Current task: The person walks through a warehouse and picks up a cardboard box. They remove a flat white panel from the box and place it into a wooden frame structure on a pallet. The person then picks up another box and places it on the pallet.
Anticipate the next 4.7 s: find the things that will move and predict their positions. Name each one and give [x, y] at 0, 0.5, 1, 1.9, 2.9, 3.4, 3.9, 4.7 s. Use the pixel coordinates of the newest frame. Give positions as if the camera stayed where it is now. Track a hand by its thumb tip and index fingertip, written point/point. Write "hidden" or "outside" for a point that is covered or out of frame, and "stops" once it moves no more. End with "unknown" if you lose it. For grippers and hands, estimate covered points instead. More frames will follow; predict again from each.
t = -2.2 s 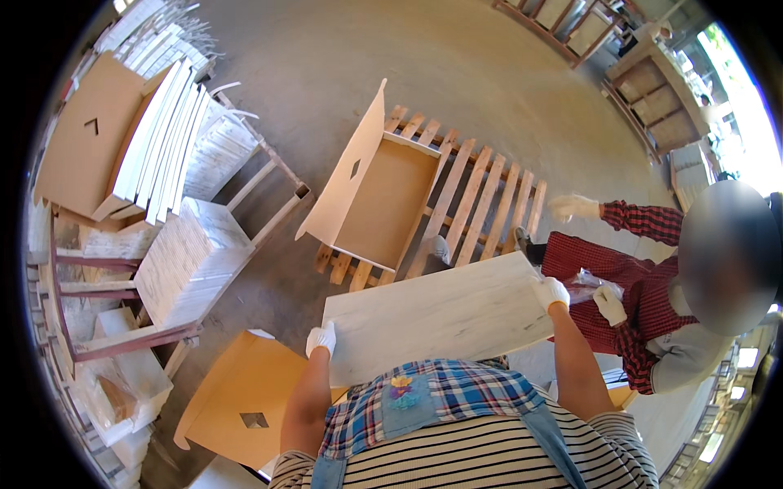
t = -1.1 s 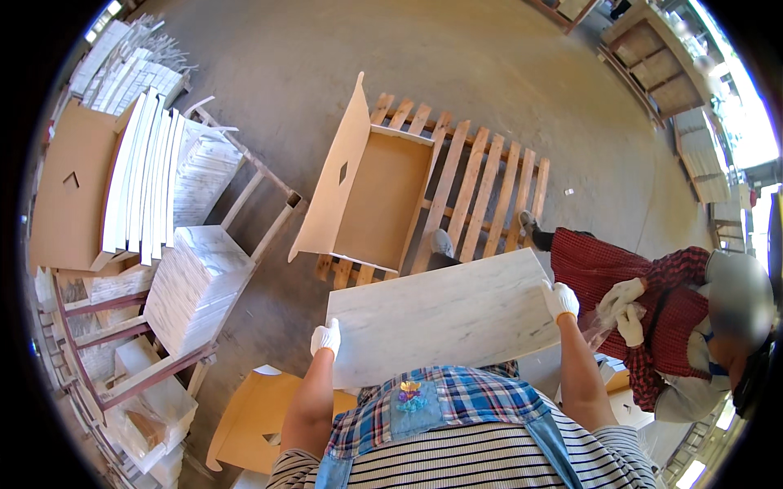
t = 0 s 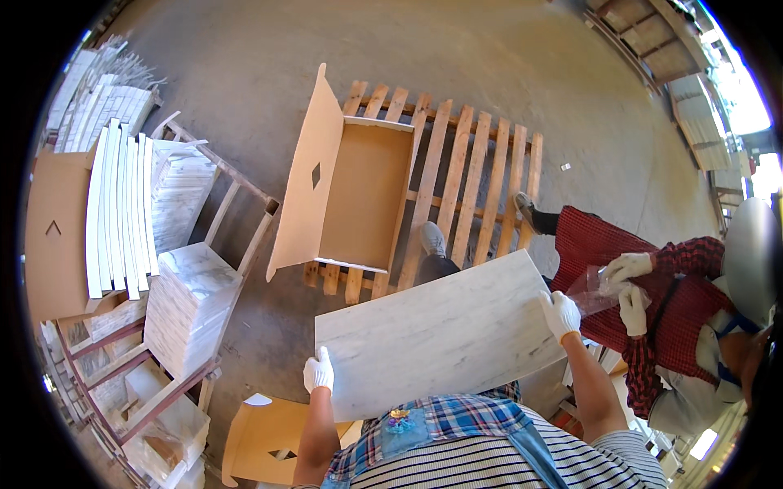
white marble panel: [438, 336] [442, 326] [432, 332] [423, 315] [414, 213] [383, 215] [373, 229] [368, 220]
left hand: [322, 347]/[320, 364] [336, 362]/[337, 378] [322, 333]/[316, 344] [329, 353]/[332, 364] [346, 269]/[355, 276] [329, 274]/[339, 281] [318, 285]/[326, 294] [323, 285]/[328, 287]
right hand: [544, 293]/[553, 305] [533, 260]/[543, 265] [542, 297]/[549, 302] [517, 239]/[528, 244] [438, 118]/[453, 113] [404, 129]/[416, 126] [403, 152]/[413, 151] [385, 143]/[395, 138]

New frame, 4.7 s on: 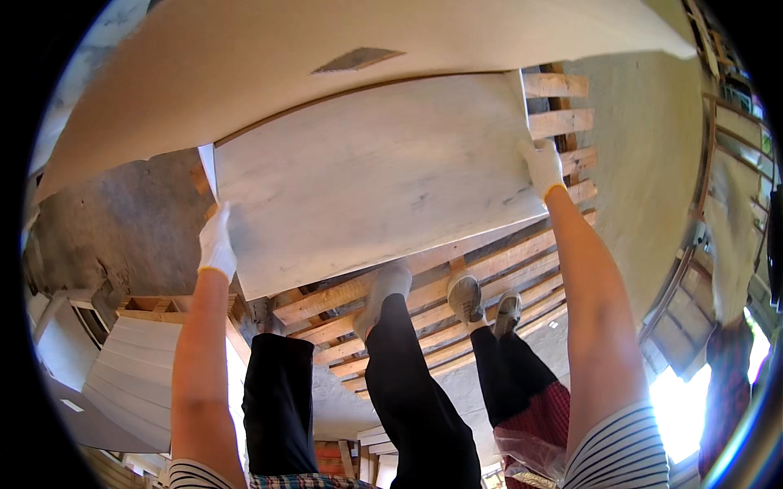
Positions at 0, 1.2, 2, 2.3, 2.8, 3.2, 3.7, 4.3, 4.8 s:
white marble panel: [377, 177] [386, 157] [374, 150] stops
left hand: [226, 200]/[232, 203] [314, 247]/[332, 238] [331, 264]/[338, 280] [341, 357]/[348, 364] [274, 426]/[279, 418] outside [166, 448]/[175, 439] [161, 436]/[169, 431] [152, 435]/[160, 437]
right hand: [524, 140]/[531, 146] [537, 198]/[538, 190] [438, 311]/[436, 304] [421, 360]/[417, 353] [419, 403]/[414, 389] [331, 448]/[325, 424] outside outside outside

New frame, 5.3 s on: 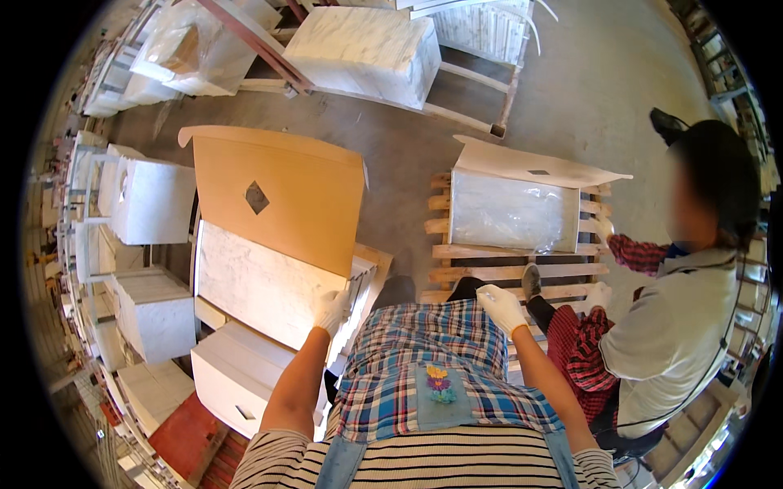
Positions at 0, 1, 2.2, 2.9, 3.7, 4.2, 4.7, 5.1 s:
left hand: [344, 295]/[347, 301] [295, 345]/[298, 346] [316, 342]/[322, 345] [318, 339]/[323, 345] [317, 341]/[323, 346] [317, 338]/[323, 339] [307, 328]/[319, 333] [302, 319]/[313, 325]
right hand: [481, 296]/[481, 293] [349, 317]/[348, 301] [336, 294]/[339, 264] [334, 280]/[342, 258] [301, 336]/[305, 320] outside outside [398, 413]/[400, 400]

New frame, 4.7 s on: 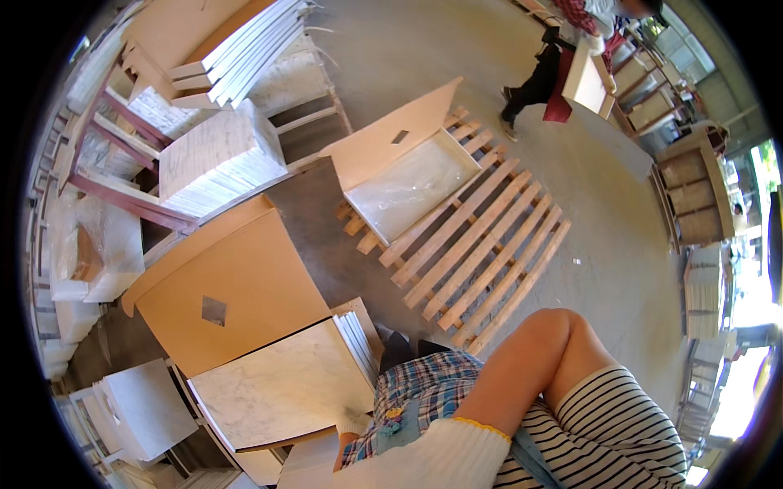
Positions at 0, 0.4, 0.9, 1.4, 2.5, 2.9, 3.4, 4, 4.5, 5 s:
left hand: [342, 408]/[355, 405] [330, 402]/[343, 400] [343, 379]/[346, 379] [353, 384]/[355, 388] [370, 361]/[369, 363] [379, 336]/[376, 338] [374, 332]/[371, 336] [383, 331]/[379, 335] [391, 337]/[386, 341] [375, 336]/[367, 337]
right hand: outside [450, 362]/[442, 353] [494, 375]/[490, 374] [494, 367]/[490, 366] [511, 338]/[509, 334] [518, 304]/[519, 293] [496, 324]/[495, 323] [479, 362]/[477, 359] [488, 362]/[486, 359] [491, 362]/[490, 357]

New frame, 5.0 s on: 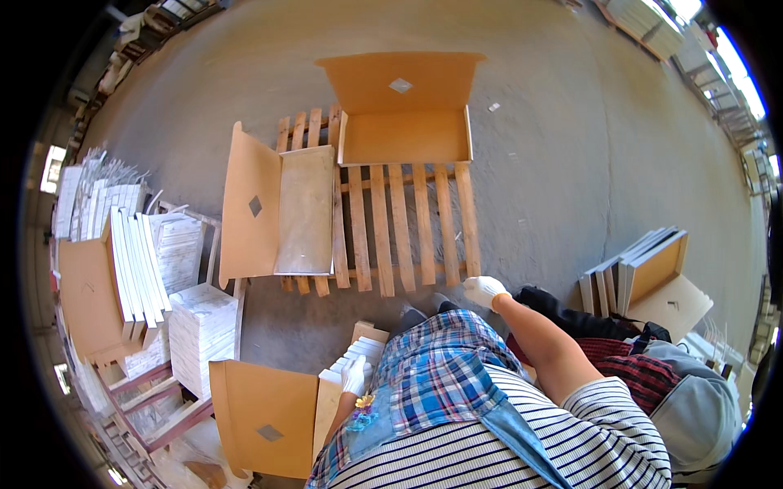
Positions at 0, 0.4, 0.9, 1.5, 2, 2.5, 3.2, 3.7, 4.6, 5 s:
left hand: [362, 357]/[363, 360] [362, 353]/[365, 354] [372, 347]/[373, 348] [380, 354]/[378, 357] [387, 359]/[389, 362] [391, 355]/[392, 358] [387, 355]/[390, 357] [383, 349]/[386, 351] [387, 354]/[391, 358] [386, 357]/[389, 360]
right hand: [466, 294]/[465, 288] [471, 312]/[469, 307] [473, 310]/[473, 299] [477, 234]/[476, 226] [496, 167]/[493, 153] [460, 293]/[460, 290] [455, 264]/[452, 261] [471, 297]/[470, 294] [472, 285]/[468, 283] [468, 290]/[469, 287]

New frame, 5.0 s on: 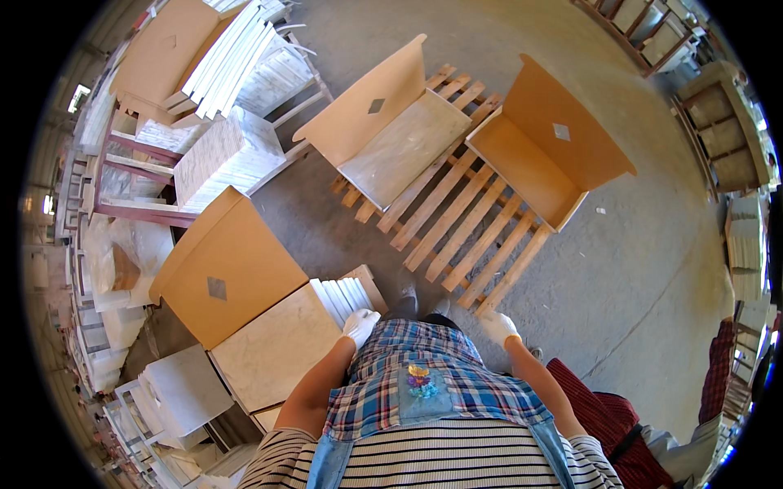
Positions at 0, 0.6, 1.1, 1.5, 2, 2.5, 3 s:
left hand: [376, 314]/[373, 319] [371, 317]/[369, 322] [370, 320]/[368, 324] [371, 320]/[369, 325] [370, 319]/[369, 323] [365, 295]/[361, 300] [334, 262]/[334, 262]
right hand: [483, 321]/[484, 320] [482, 315]/[479, 313] [481, 311]/[479, 310] [483, 317]/[481, 318] [483, 318]/[480, 318] [483, 325]/[482, 324] [458, 311]/[463, 307]

